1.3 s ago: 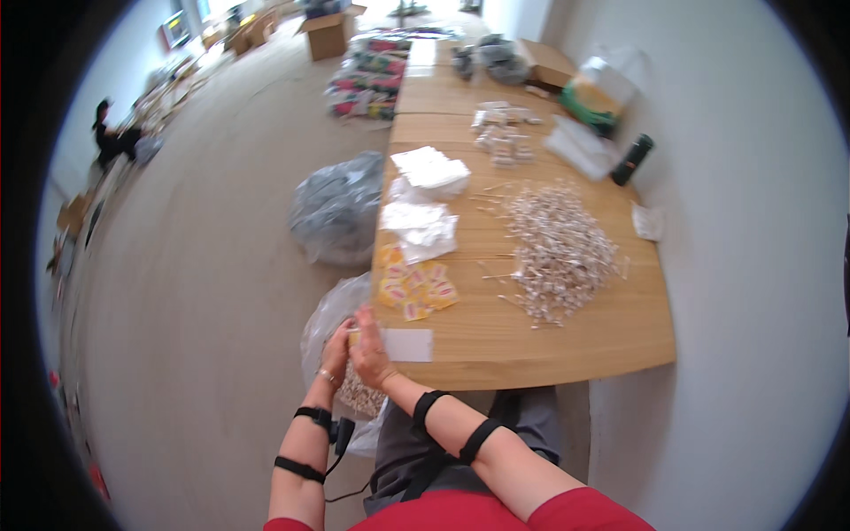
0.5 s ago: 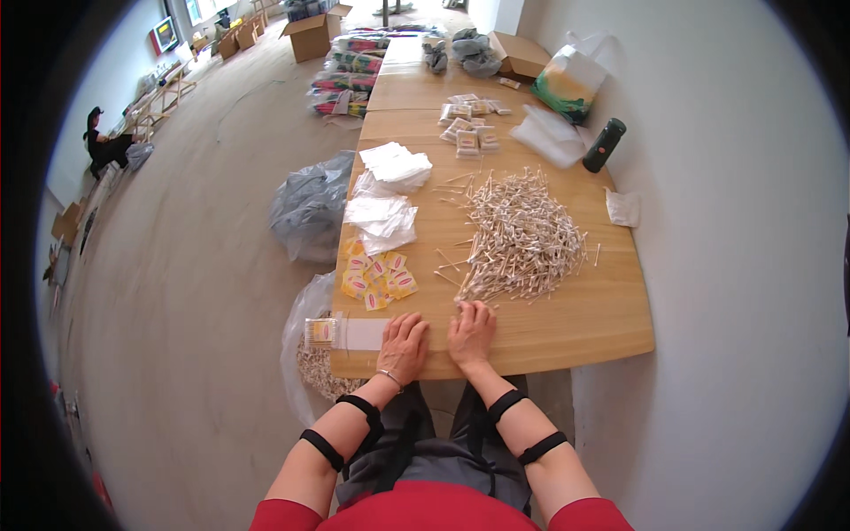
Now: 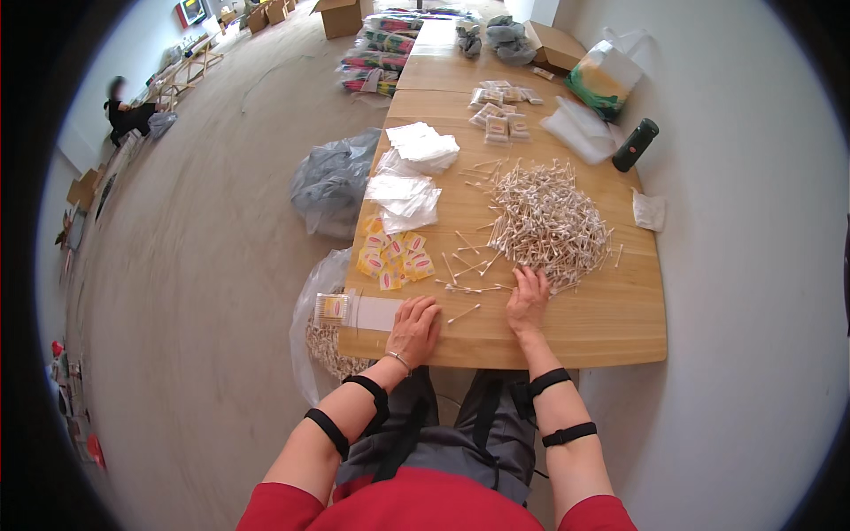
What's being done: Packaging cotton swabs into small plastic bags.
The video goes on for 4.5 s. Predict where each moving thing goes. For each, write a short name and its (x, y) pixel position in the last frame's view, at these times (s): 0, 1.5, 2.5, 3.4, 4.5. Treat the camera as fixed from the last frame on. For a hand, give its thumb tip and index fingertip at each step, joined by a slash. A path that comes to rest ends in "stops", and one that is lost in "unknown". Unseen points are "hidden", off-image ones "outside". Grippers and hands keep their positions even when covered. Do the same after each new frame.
single cotton swab: hidden hidden hidden (430, 297) (396, 332)
left hand: (433, 325)/(436, 307) (426, 307)/(423, 301) (385, 294)/(387, 297) (386, 331)/(384, 322) (389, 322)/(394, 318)
right hand: (510, 288)/(511, 271) (455, 329)/(458, 325) (457, 322)/(462, 314) (427, 303)/(426, 299) (400, 336)/(400, 342)

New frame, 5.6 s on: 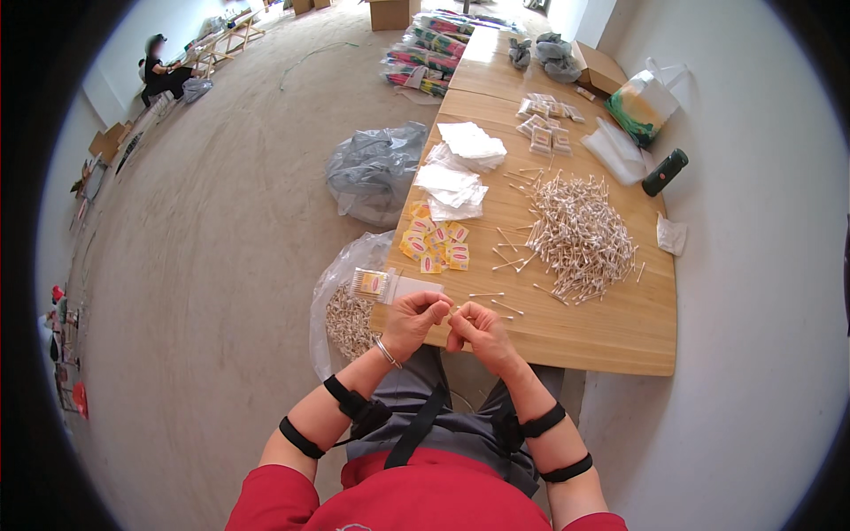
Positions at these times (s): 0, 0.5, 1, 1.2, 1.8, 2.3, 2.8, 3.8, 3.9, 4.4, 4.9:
small bunch of cotton swabs: hidden hidden (492, 308) (498, 309) (498, 310) (513, 314) (487, 305) (487, 311) (487, 311) (490, 309) (482, 307)
left hand: (445, 304)/(447, 304) (447, 310)/(450, 308) (457, 328)/(456, 308) (474, 320)/(478, 286) (469, 306)/(472, 297) (471, 302)/(471, 299) (471, 311)/(476, 300) (493, 276)/(494, 274) (489, 283)/(490, 282) (480, 302)/(484, 298) (449, 288)/(455, 274)
right hand: (455, 313)/(449, 325) (457, 316)/(450, 328) (524, 310)/(525, 309) (518, 315)/(521, 309) (511, 319)/(514, 314) (528, 324)/(530, 320) (507, 305)/(508, 296) (507, 303)/(507, 293) (517, 305)/(517, 289) (526, 308)/(527, 305) (535, 311)/(536, 310)

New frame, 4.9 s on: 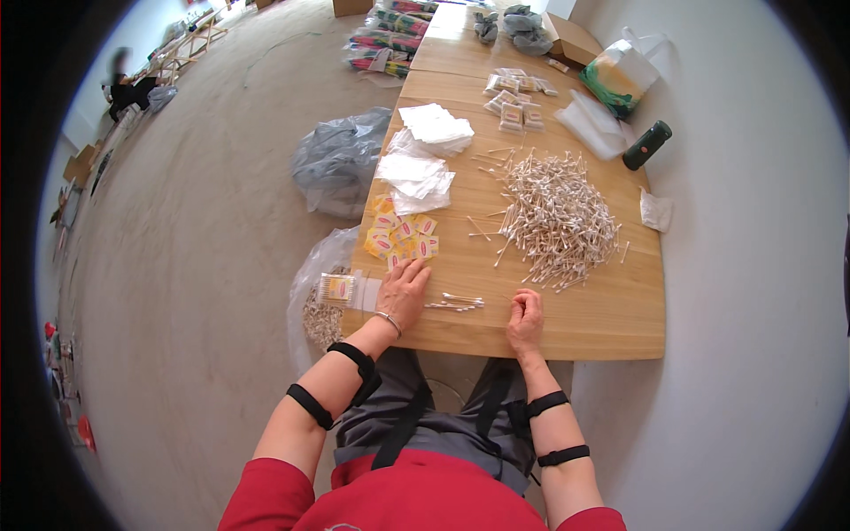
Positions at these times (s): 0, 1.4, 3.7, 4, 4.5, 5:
small bunch of cotton swabs: (457, 303) (457, 303) (437, 293) (435, 289) (437, 290) (436, 297)
left hand: (421, 284)/(427, 269) (398, 323)/(393, 303) unknown
right hand: (514, 301)/(515, 300) (478, 272)/(478, 271) (428, 329)/(450, 282) (436, 310)/(449, 275) (453, 297)/(456, 292) (457, 297)/(459, 294)

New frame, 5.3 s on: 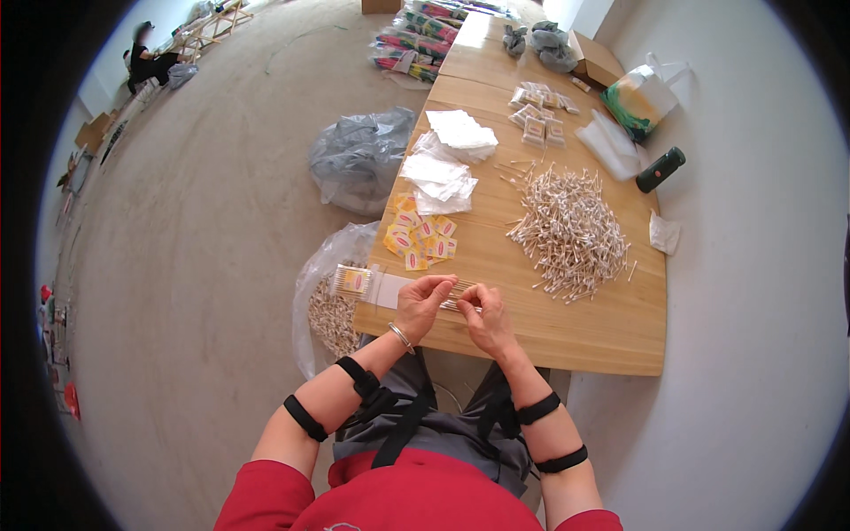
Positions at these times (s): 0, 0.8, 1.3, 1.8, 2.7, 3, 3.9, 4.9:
left hand: (448, 283)/(453, 281) (444, 289)/(450, 290) (442, 292)/(448, 295) (308, 312)/(300, 308) (454, 315)/(450, 279) (457, 327)/(448, 274) (460, 322)/(460, 294) (456, 317)/(455, 289)
right hand: (458, 303)/(463, 300) (449, 310)/(451, 313) (450, 309)/(443, 314) (478, 295)/(477, 282) (489, 287)/(499, 272) (539, 282)/(549, 279) (501, 276)/(502, 263) (477, 284)/(481, 284)

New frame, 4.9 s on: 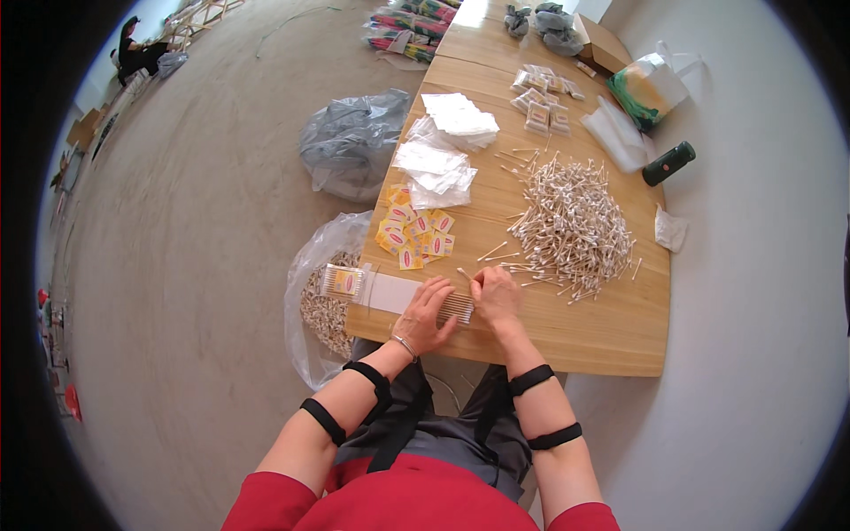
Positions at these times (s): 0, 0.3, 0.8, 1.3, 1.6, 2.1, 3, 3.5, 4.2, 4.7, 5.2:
single cotton swab: (467, 276) (469, 275) (449, 287) hidden hidden hidden hidden hidden hidden hidden hidden
left hand: (454, 317)/(454, 288) (451, 308)/(448, 279) (444, 278)/(450, 275) (391, 307)/(385, 311) (320, 313)/(306, 302) (443, 293)/(456, 272) (430, 282)/(433, 263) (421, 280)/(428, 262) (422, 280)/(433, 263) (431, 306)/(431, 282) (444, 351)/(443, 314)
right hand: (476, 281)/(480, 280) (476, 280)/(478, 278) (454, 295)/(453, 294) (463, 304)/(459, 302) (487, 277)/(488, 270) (504, 248)/(499, 241) (481, 290)/(482, 274) (462, 293)/(459, 278) (441, 321)/(468, 285) (426, 332)/(462, 283) (432, 329)/(462, 283)

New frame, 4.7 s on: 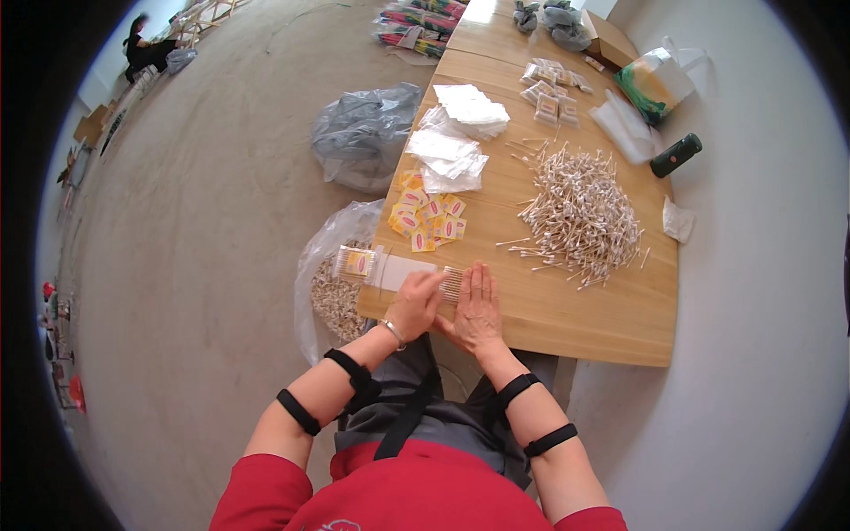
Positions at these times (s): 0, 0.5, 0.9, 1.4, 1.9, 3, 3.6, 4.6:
small bunch of cotton swabs: (453, 285) (450, 285) (451, 283) (451, 282) (450, 282) (451, 284) (450, 288) (402, 276)
left hand: (439, 289)/(440, 265) (452, 334)/(452, 298) (458, 337)/(450, 292) (461, 331)/(451, 287) (461, 323)/(451, 282) (446, 305)/(452, 270) (442, 291)/(442, 268) (385, 258)/(395, 245)

